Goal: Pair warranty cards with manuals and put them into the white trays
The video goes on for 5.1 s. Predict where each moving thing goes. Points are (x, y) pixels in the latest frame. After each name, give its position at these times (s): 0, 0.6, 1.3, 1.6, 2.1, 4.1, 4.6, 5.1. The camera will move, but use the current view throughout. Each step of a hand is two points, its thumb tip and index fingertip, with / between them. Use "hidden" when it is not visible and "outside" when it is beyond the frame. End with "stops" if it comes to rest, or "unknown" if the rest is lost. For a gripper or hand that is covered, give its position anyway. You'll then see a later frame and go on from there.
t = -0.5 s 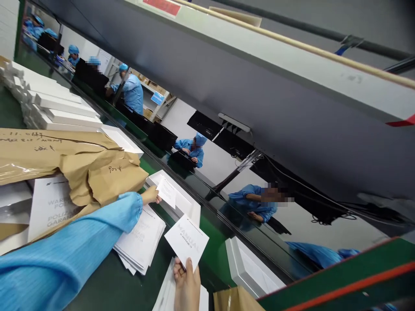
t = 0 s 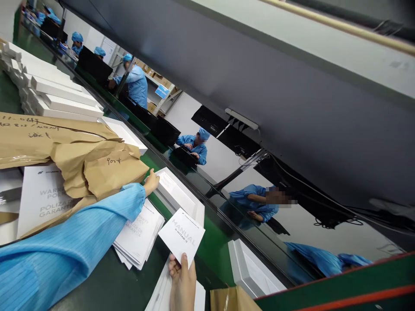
white manual booklet: (182, 236) (172, 229) (189, 208) (192, 207) (247, 251) stops
white warranty card: (139, 230) (139, 230) (139, 230) (139, 230) (139, 230) (154, 222) stops
right hand: (186, 252)/(185, 245) (182, 251)/(185, 243) (197, 222)/(201, 221) (205, 222)/(203, 221) (161, 239)/(164, 229) unknown

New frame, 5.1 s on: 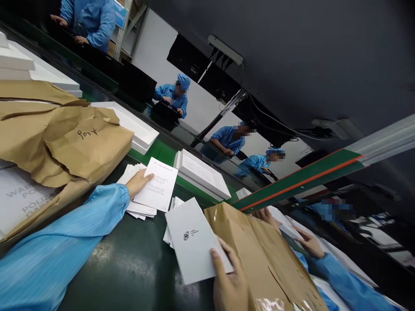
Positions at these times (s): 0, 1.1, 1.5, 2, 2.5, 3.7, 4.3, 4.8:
white warranty card: (156, 184) (159, 179) (165, 177) (167, 175) stops
white manual booklet: hidden (175, 190) (180, 186) (185, 184) stops
left hand: (157, 174)/(158, 171) (162, 180)/(161, 171) (167, 186)/(167, 183) (166, 184)/(165, 181) stops

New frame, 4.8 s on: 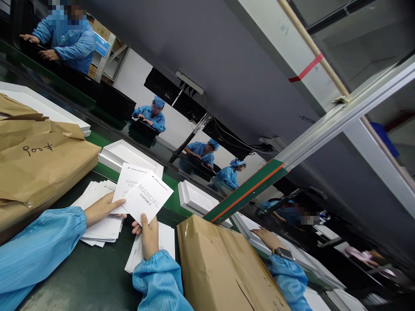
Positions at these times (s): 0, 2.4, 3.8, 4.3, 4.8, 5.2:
white warranty card: (130, 188) hidden (146, 165) hidden hidden hidden
white manual booklet: (148, 198) (156, 207) (164, 176) (162, 186) stops
white warranty card: (104, 225) (104, 225) (104, 225) (104, 225) (114, 215) (122, 209)
right hand: (144, 214)/(142, 211) (151, 210)/(146, 212) (184, 181)/(181, 181) (153, 202)/(154, 198) (133, 219)/(134, 225) (137, 217)/(138, 221)

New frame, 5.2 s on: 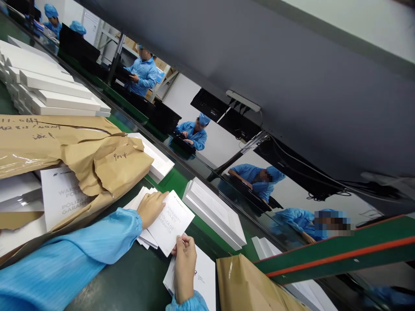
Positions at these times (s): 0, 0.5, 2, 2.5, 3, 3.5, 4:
white warranty card: (170, 222) (171, 222) (176, 204) (176, 205) (174, 204) (179, 198) (178, 204)
white manual booklet: (200, 276) (200, 276) (194, 280) (190, 254) (187, 234) (184, 217) (191, 217)
left hand: (165, 202)/(169, 198) (170, 198)/(169, 208) (171, 203)/(171, 201) (171, 204)/(171, 201) (172, 206)/(175, 201) (173, 209)/(175, 199) (175, 217)/(177, 209)
right hand: (180, 234)/(180, 239) (182, 234)/(181, 239) (225, 279)/(234, 276) unknown

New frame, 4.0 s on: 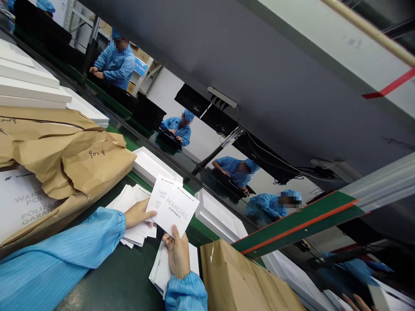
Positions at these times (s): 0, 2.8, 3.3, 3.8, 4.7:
white warranty card: (162, 199) (171, 178) (171, 178) (171, 178) hidden
white manual booklet: (176, 210) hidden (189, 193) (190, 194) (194, 197)
white warranty card: (137, 229) (137, 229) (137, 229) (137, 229) (152, 208)
left hand: (159, 211)/(161, 203) (144, 181)/(146, 179) (139, 191)/(142, 189) (139, 192)/(142, 186) (149, 182)/(146, 187)

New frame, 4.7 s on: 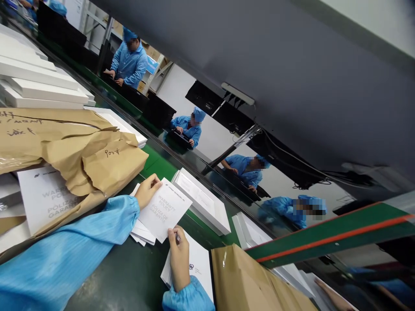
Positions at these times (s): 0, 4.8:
white warranty card: (164, 209) (174, 197)
left hand: (162, 183)/(158, 187) outside

